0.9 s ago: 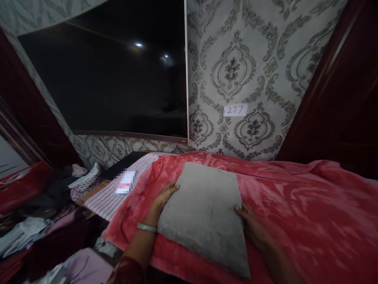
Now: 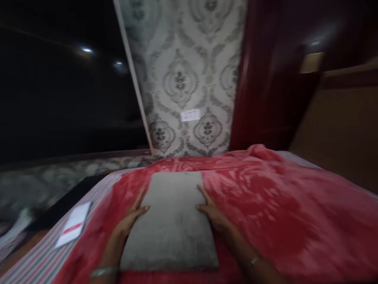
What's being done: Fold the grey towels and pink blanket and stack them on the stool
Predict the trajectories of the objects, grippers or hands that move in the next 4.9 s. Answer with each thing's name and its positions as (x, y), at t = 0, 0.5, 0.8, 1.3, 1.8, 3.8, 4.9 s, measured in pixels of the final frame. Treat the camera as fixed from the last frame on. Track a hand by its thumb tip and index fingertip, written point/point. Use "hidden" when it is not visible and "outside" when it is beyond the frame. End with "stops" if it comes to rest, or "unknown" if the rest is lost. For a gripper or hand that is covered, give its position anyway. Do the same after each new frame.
folded grey towel: (172, 217) (257, 204) hidden hidden hidden hidden hidden
right hand: (195, 208)/(196, 186) (369, 221)/(347, 177) unknown

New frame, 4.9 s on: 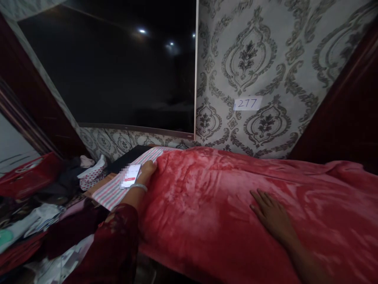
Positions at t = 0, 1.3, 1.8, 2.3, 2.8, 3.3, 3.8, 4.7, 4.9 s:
pink fleece blanket: hidden (258, 206) (257, 210) (256, 214) (260, 214) (258, 216) (257, 217) stops

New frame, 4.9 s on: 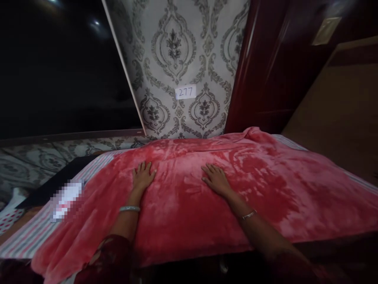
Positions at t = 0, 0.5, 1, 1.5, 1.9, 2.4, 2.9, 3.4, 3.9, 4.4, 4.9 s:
pink fleece blanket: (204, 192) (206, 189) (206, 184) stops
left hand: (155, 169)/(151, 162) (186, 164)/(185, 165) (184, 164)/(185, 166) (184, 161)/(186, 163) (187, 166)/(187, 168) (185, 164)/(185, 168) stops
right hand: (204, 178)/(202, 168) (219, 162)/(217, 162) (220, 163)/(219, 164) (221, 161)/(218, 162) (220, 163)/(221, 165) stops

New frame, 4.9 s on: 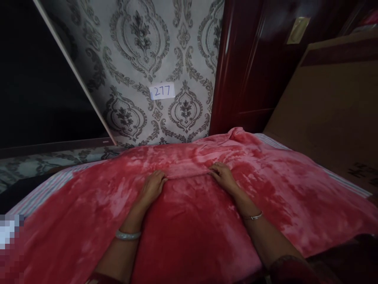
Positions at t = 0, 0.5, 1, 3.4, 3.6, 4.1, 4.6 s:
pink fleece blanket: (190, 204) (190, 201) (192, 199) (185, 207) (182, 210) (186, 213) (175, 227)
left hand: (165, 178)/(165, 182) (164, 177)/(164, 182) (172, 189)/(165, 192) (104, 195)/(109, 194) (64, 203)/(62, 207) unknown
right hand: (207, 170)/(207, 173) (208, 169)/(208, 172) (210, 182)/(215, 182) (214, 194)/(212, 194) (216, 197)/(214, 196) (212, 193)/(212, 192) (220, 173)/(222, 170)

